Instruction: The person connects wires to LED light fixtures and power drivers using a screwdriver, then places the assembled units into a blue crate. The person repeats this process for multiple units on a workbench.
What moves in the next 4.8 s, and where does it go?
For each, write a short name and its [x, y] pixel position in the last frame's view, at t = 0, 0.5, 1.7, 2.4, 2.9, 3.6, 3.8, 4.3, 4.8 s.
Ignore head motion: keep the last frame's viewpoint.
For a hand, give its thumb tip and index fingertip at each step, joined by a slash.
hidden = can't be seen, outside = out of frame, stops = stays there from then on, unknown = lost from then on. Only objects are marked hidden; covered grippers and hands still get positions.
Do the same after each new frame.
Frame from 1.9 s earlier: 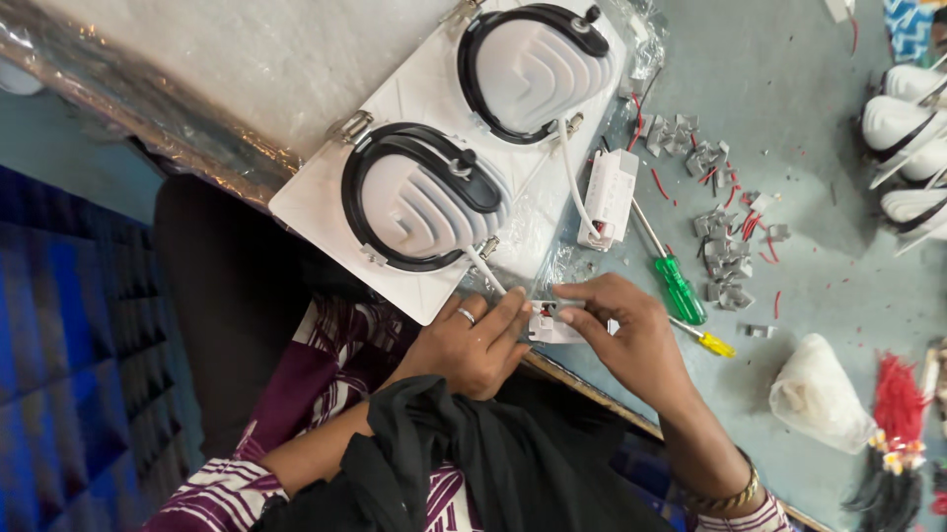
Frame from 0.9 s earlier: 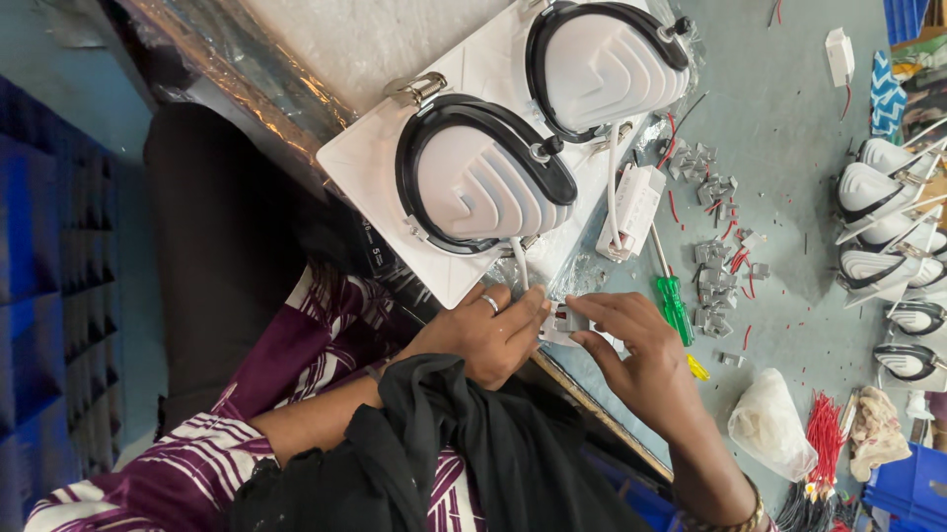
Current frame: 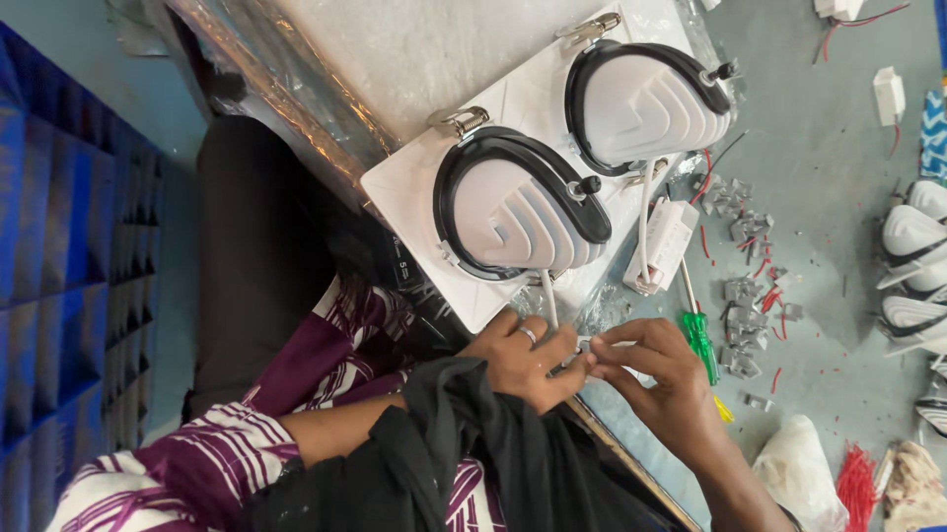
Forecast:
white LED driver with wires: [592, 359] [585, 373] [606, 373] stops
white LED driver with wires: [661, 245] [661, 245] [661, 245] [661, 245] [661, 245] [600, 313] [592, 317] [608, 325] [594, 308]
green-handled screwdriver: [695, 325] [695, 325] [830, 456] [678, 400] [755, 313] [732, 392] [739, 420] stops
small grey driver cap: hidden hidden hidden hidden hidden hidden [752, 334] [716, 314] [632, 289]
left hand: [561, 380]/[577, 359] [531, 374]/[554, 352] [506, 353]/[517, 299] [514, 355]/[527, 303] [581, 332]/[596, 287] [567, 310]/[600, 289] [557, 316]/[587, 293] [545, 304]/[589, 265] [553, 302]/[553, 277]
right hand: [594, 371]/[597, 346] [559, 372]/[560, 342] [902, 501]/[844, 475] [636, 369]/[612, 380] [722, 322]/[698, 320] [702, 375]/[727, 371] [712, 310]/[736, 294] [662, 299]/[688, 275] [598, 331]/[609, 289]

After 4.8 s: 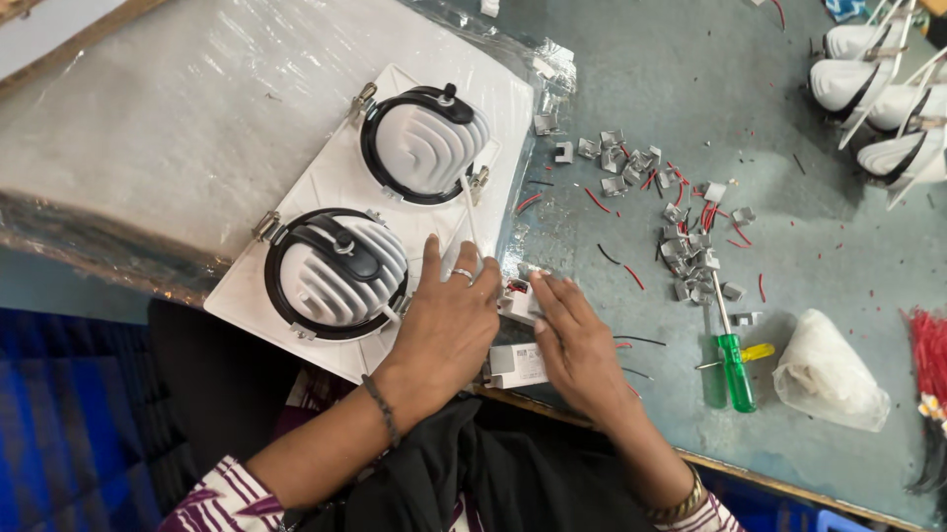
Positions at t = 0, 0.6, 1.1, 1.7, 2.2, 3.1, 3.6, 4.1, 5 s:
white LED driver with wires: [525, 303] [557, 307] [570, 310] [565, 320] [554, 313] [555, 304] [550, 311] [556, 304] [561, 307]
green-handled screwdriver: [728, 340] [728, 340] [728, 340] hidden hidden [818, 274] [625, 229] [721, 258] [707, 248]
left hand: [485, 314]/[480, 291] [504, 327]/[502, 298] [504, 340]/[501, 304] [500, 361]/[498, 313] [495, 332]/[504, 301] [501, 312]/[496, 307] [502, 314]/[497, 309] [503, 311]/[501, 307] [524, 318]/[517, 286]
right hand: [545, 321]/[532, 279] [549, 300]/[551, 268] [557, 304]/[564, 275] [562, 309]/[565, 291] [672, 291]/[673, 280] [848, 270]/[752, 280] [605, 222]/[598, 255] [679, 249]/[638, 275] [732, 245]/[666, 270]

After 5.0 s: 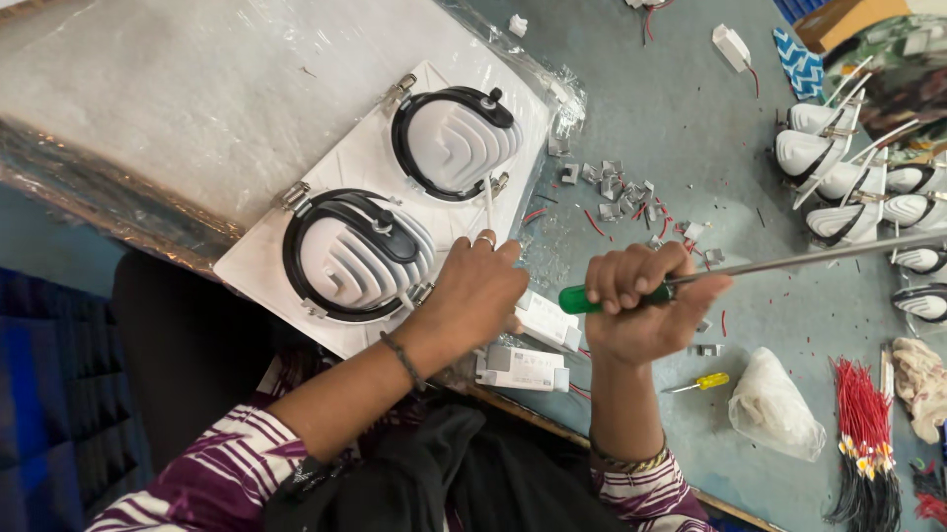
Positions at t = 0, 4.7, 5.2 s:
green-handled screwdriver: [688, 281] [600, 304] [600, 304]

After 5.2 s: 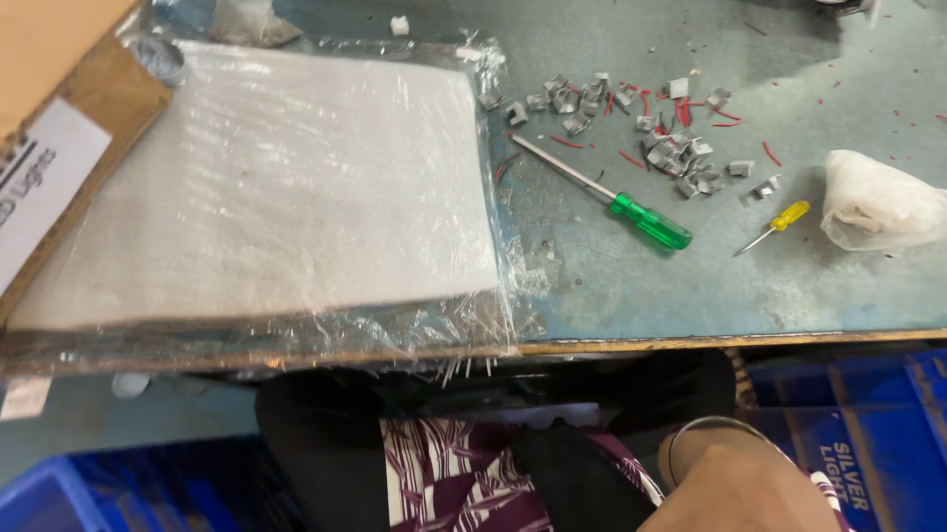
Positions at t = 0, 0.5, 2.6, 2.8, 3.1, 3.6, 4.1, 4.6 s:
white twin LED light fixture: hidden hidden hidden hidden hidden [770, 4] [601, 26] [418, 28]

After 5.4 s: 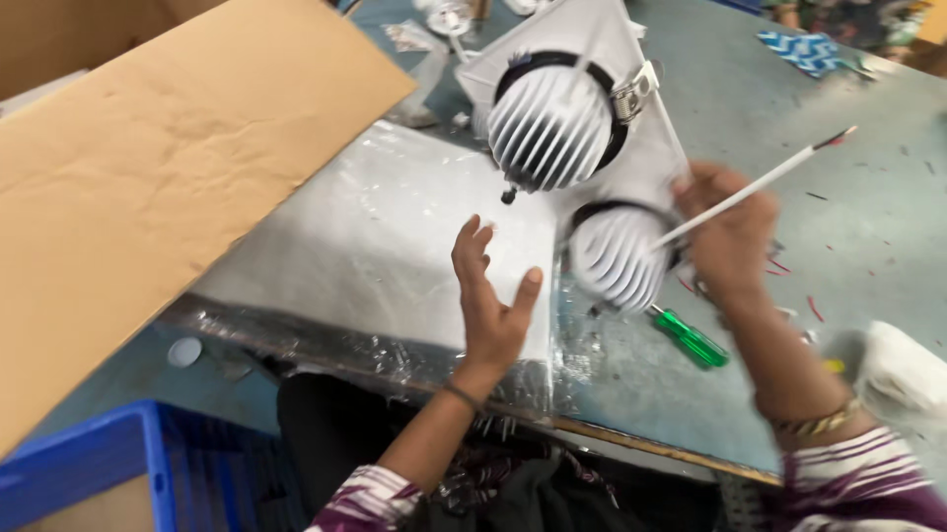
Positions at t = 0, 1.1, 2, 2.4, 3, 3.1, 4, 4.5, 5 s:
white twin LED light fixture: [592, 170] [449, 275] [448, 274] [449, 276] [434, 271] [431, 270] [438, 276] [455, 313] [461, 313]
left hand: [536, 267]/[490, 225] [464, 287]/[480, 262] [528, 375]/[525, 375] [513, 401]/[509, 403] [577, 264]/[577, 261] [577, 252]/[577, 242] [566, 307]/[564, 301] [598, 370]/[598, 366] [590, 379]/[593, 371]
right hand: [669, 188]/[668, 183] [553, 372]/[535, 348] [542, 401]/[536, 361] [534, 419]/[528, 392] [579, 243]/[582, 232] [584, 247]/[589, 242] [584, 310]/[588, 320] [625, 378]/[630, 376] [602, 395]/[592, 367]

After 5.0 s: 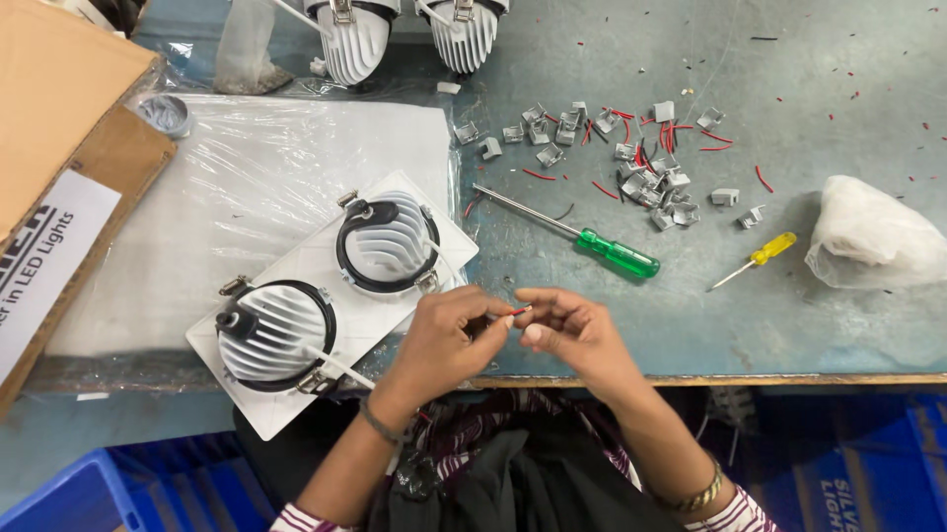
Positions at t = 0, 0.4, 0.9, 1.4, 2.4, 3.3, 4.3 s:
white twin LED light fixture: [333, 296] [334, 293] [329, 275] stops
large cardboard box: [62, 177] [62, 177] [62, 177] outside outside outside outside
white LED driver with wires: hidden hidden hidden hidden outside outside [26, 138]
left hand: [506, 323]/[509, 313] [515, 331]/[509, 325] [526, 332]/[535, 308] outside [49, 344]/[60, 360] [36, 369]/[44, 384] [29, 385]/[40, 398]
right hand: [536, 330]/[525, 303] [529, 328]/[522, 324] [618, 301]/[612, 302] [605, 237]/[605, 241] unknown

